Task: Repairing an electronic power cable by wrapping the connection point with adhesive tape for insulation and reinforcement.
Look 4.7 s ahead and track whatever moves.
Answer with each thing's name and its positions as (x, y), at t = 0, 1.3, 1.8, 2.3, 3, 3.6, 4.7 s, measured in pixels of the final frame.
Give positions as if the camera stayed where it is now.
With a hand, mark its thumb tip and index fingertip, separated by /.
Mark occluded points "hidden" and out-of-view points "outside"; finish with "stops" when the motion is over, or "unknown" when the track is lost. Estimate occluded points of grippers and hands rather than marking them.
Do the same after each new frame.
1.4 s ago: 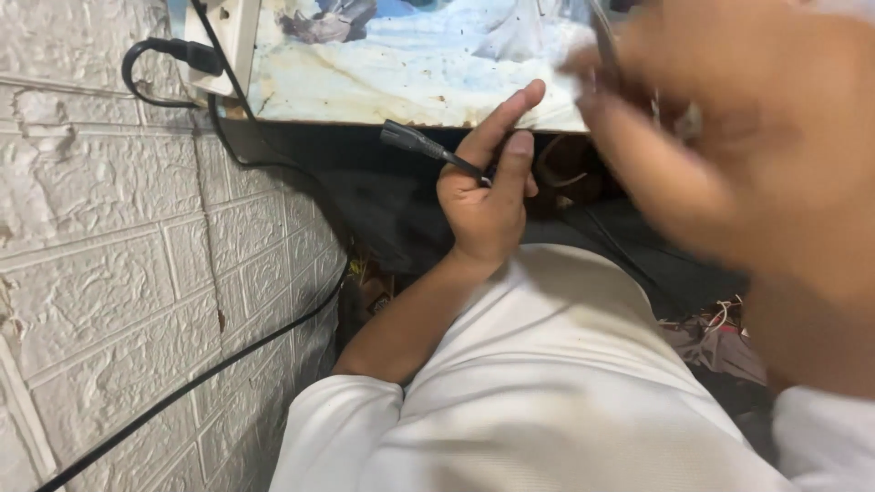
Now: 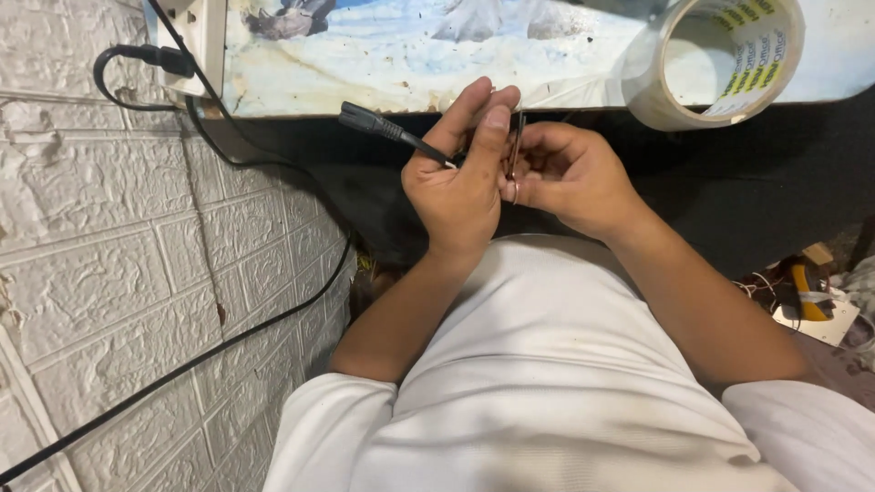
black power cable with taped splice: (443, 160) (424, 161) (433, 165) (426, 175) (531, 190) (555, 165) (613, 202)
small rose-gold scissors: (514, 157) (510, 205) (515, 12) (490, 13) (451, 15) stops
roll of clear adhesive tape: (714, 60) (714, 60) (714, 60) (714, 60) (714, 60) (690, 73) (686, 232)
left hand: (501, 116)/(488, 85) (471, 119)/(462, 90) (461, 132)/(468, 84) (484, 145)/(457, 138) (572, 202)/(571, 155) (610, 154)/(605, 163) (615, 228)/(647, 165)
right hand: (503, 195)/(507, 163) (512, 251)/(524, 204) (551, 58)/(586, 39) unknown

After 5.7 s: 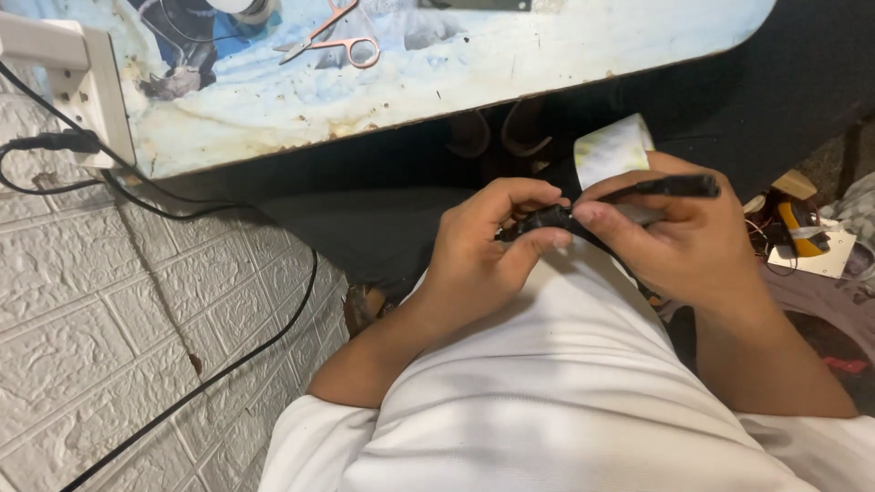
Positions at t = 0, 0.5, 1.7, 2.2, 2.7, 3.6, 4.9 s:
black power cable with taped splice: (554, 219) (543, 223) (539, 208) (510, 207) (470, 177) (540, 199) (545, 199)
roll of clear adhesive tape: (615, 164) (596, 166) (585, 194) (573, 220) (544, 231) (582, 189) (591, 167)
left hand: (567, 235)/(556, 196) (556, 233)/(538, 195) (557, 216)/(569, 143) (545, 239)/(547, 178) (511, 190)/(504, 179) (540, 211)/(546, 149) (549, 221)/(541, 165)
right hand: (584, 203)/(582, 202) (570, 214)/(567, 215) (593, 223)/(587, 136) (578, 236)/(572, 140) (555, 261)/(541, 164) (572, 170)/(563, 180) (599, 150)/(589, 145)

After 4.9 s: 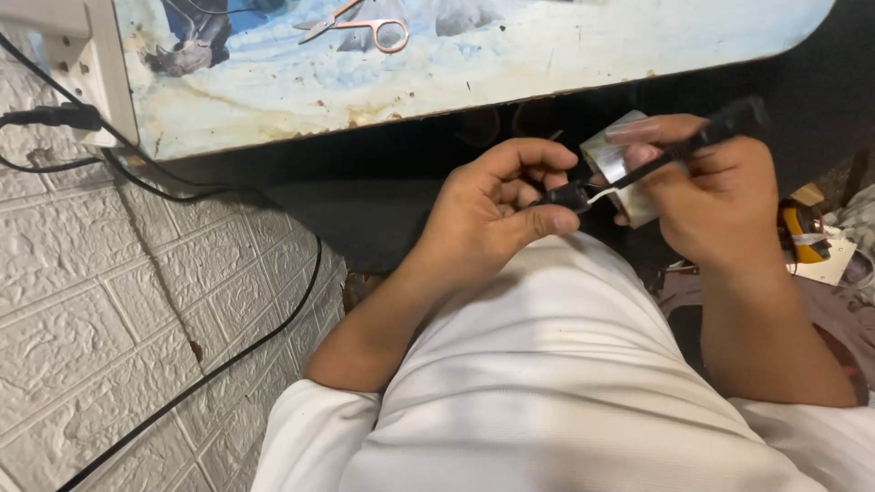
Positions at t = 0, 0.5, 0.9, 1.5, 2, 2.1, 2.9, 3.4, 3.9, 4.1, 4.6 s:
black power cable with taped splice: (570, 198) (580, 192) (586, 193) (585, 192) (575, 191) (569, 196) (568, 210) (584, 212) (586, 230) (595, 233) (563, 208)
roll of clear adhesive tape: (622, 167) (612, 177) (610, 182) (608, 171) (654, 143) (640, 152) (591, 182) (597, 167) (589, 177) (590, 173) (623, 179)
left hand: (576, 222)/(570, 162) (566, 202)/(575, 178) (569, 203)/(581, 178) (567, 201)/(579, 176) (564, 209)/(578, 169) (563, 211)/(579, 171) (557, 219)/(577, 186) (574, 224)/(582, 196) (583, 248)/(584, 182) (589, 253)/(601, 195) (556, 227)/(564, 183)
right hand: (630, 150)/(619, 144) (622, 165)/(605, 140) (642, 178)/(593, 148) (639, 167)/(603, 138) (636, 164)/(634, 167) (632, 171)/(629, 174) (593, 183)/(589, 187) (602, 176)/(596, 182) (597, 202)/(592, 204) (604, 201)/(604, 203) (629, 226)/(658, 149)

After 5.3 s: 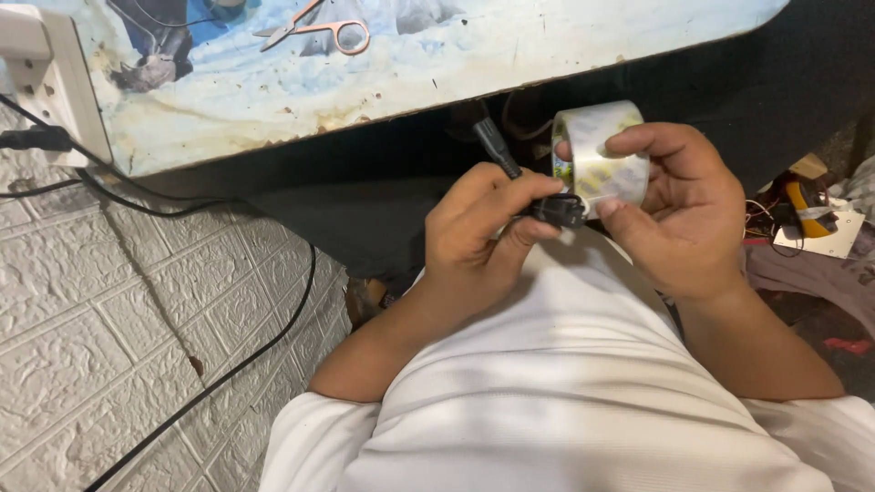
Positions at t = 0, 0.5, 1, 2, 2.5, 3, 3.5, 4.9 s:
black power cable with taped splice: (555, 209) (582, 211) (566, 212) (594, 239) (582, 231) (536, 196) (541, 201) (562, 196)
roll of clear adhesive tape: (600, 159) (608, 164) (603, 164) (605, 174) (603, 181) (580, 196) (574, 222) (655, 190)
left hand: (543, 223)/(550, 180) (570, 213)/(575, 188) (560, 225)/(565, 193) (560, 214)/(594, 218) (561, 208)/(584, 208) (525, 188)/(540, 175) (531, 194)/(545, 182) (564, 205)/(564, 171)
right hand: (600, 198)/(617, 149) (623, 229)/(609, 184) (599, 252)/(613, 166) (632, 206)/(616, 162) (622, 239)/(616, 166) (570, 250)/(607, 147) (560, 229)/(577, 163) (643, 230)/(636, 219)

